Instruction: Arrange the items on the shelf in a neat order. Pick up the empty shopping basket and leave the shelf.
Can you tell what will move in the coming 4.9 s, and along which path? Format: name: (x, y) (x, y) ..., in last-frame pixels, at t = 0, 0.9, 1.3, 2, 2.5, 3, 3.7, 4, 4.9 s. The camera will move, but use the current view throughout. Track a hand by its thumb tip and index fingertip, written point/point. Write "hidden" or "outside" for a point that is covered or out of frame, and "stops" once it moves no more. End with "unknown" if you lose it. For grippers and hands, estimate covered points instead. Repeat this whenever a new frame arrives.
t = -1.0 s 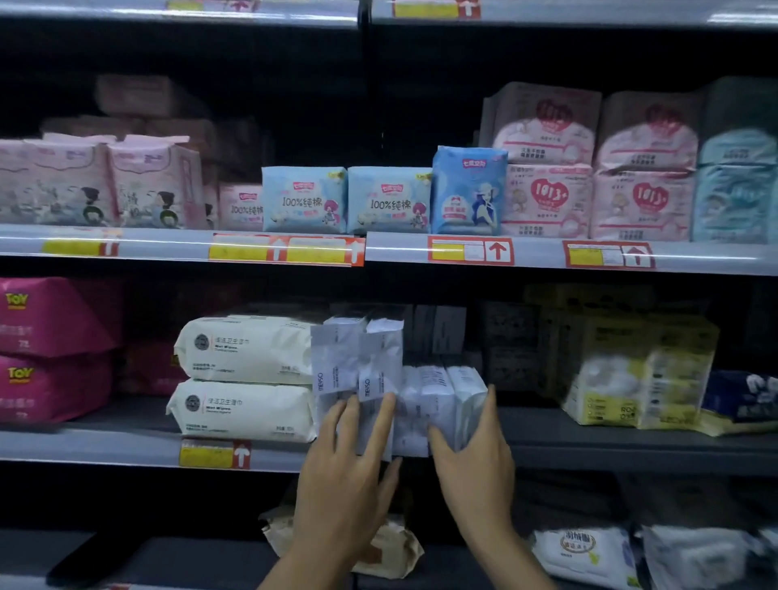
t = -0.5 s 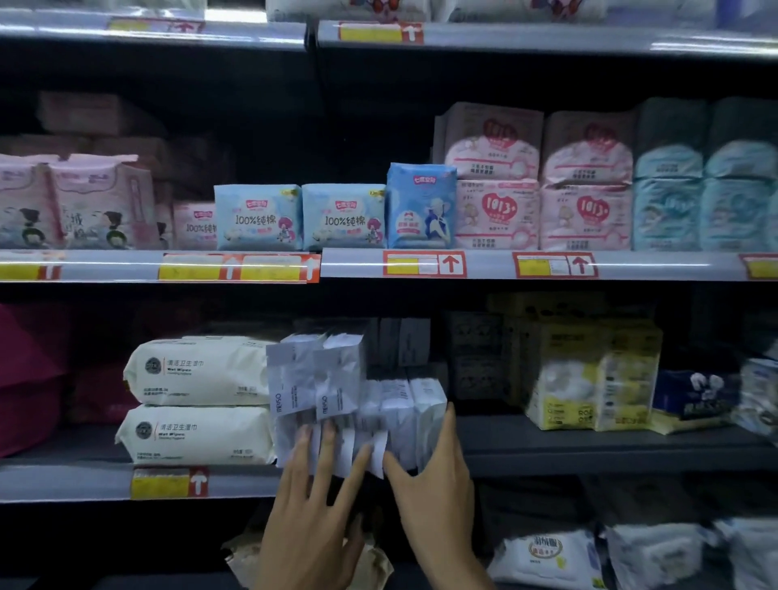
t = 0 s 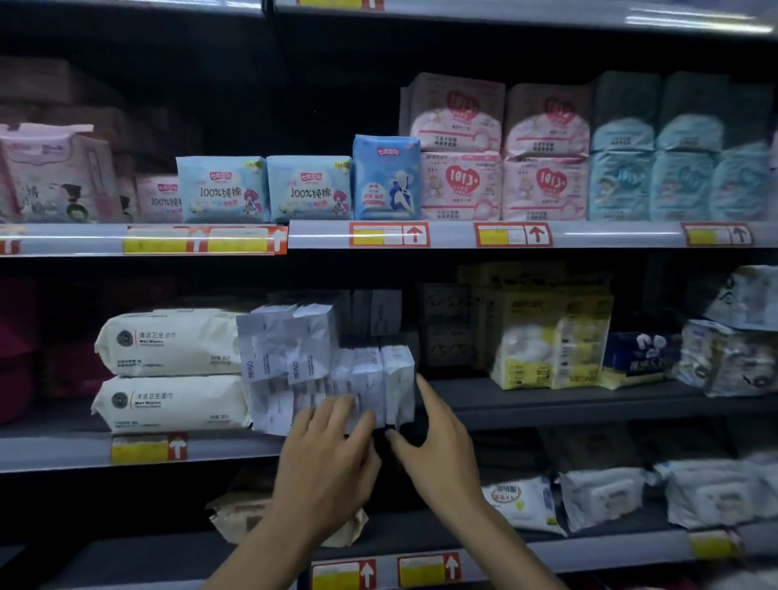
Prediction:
yellow pack with cotton picture: (528, 338) (526, 335) (530, 336) (537, 351) (537, 351) hidden hidden hidden hidden
yellow pack with printed text: (582, 339) (580, 333) (583, 334) (594, 350) (594, 350) hidden hidden hidden hidden
left hand: (362, 450)/(362, 426) (527, 341)/(495, 347) (527, 350)/(501, 365) (523, 519)/(489, 414) outside/(482, 575) outside outside outside unknown
right hand: (388, 426)/(419, 371) (561, 348)/(598, 331) (563, 350)/(597, 336) (579, 547)/(597, 414) outside/(609, 582) outside outside outside outside

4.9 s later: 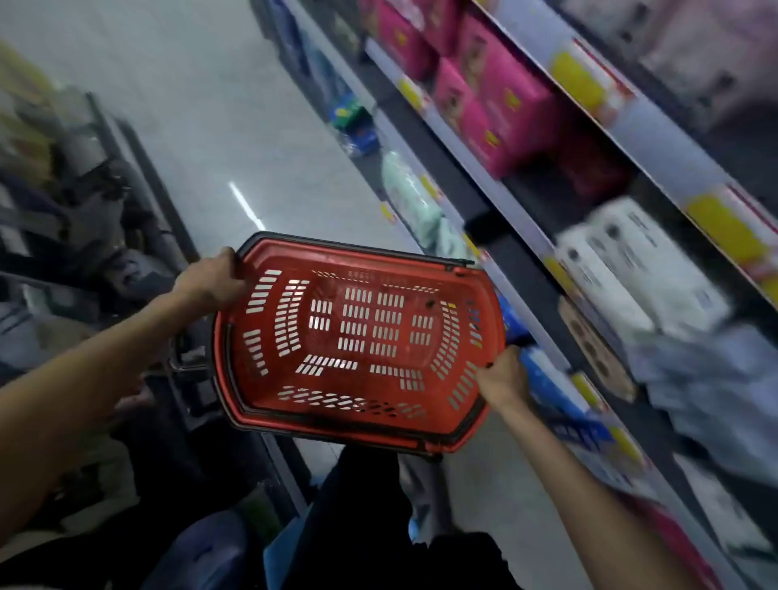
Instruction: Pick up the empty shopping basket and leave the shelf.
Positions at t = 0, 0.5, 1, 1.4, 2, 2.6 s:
red shopping basket: (362, 341) (206, 172) (116, 37) outside outside (138, 10)
left hand: (257, 275)/(227, 269) (66, 150)/(30, 151) outside outside outside (83, 1)/(80, 15)
right hand: (468, 361)/(491, 353) (315, 135)/(330, 133) outside outside outside outside

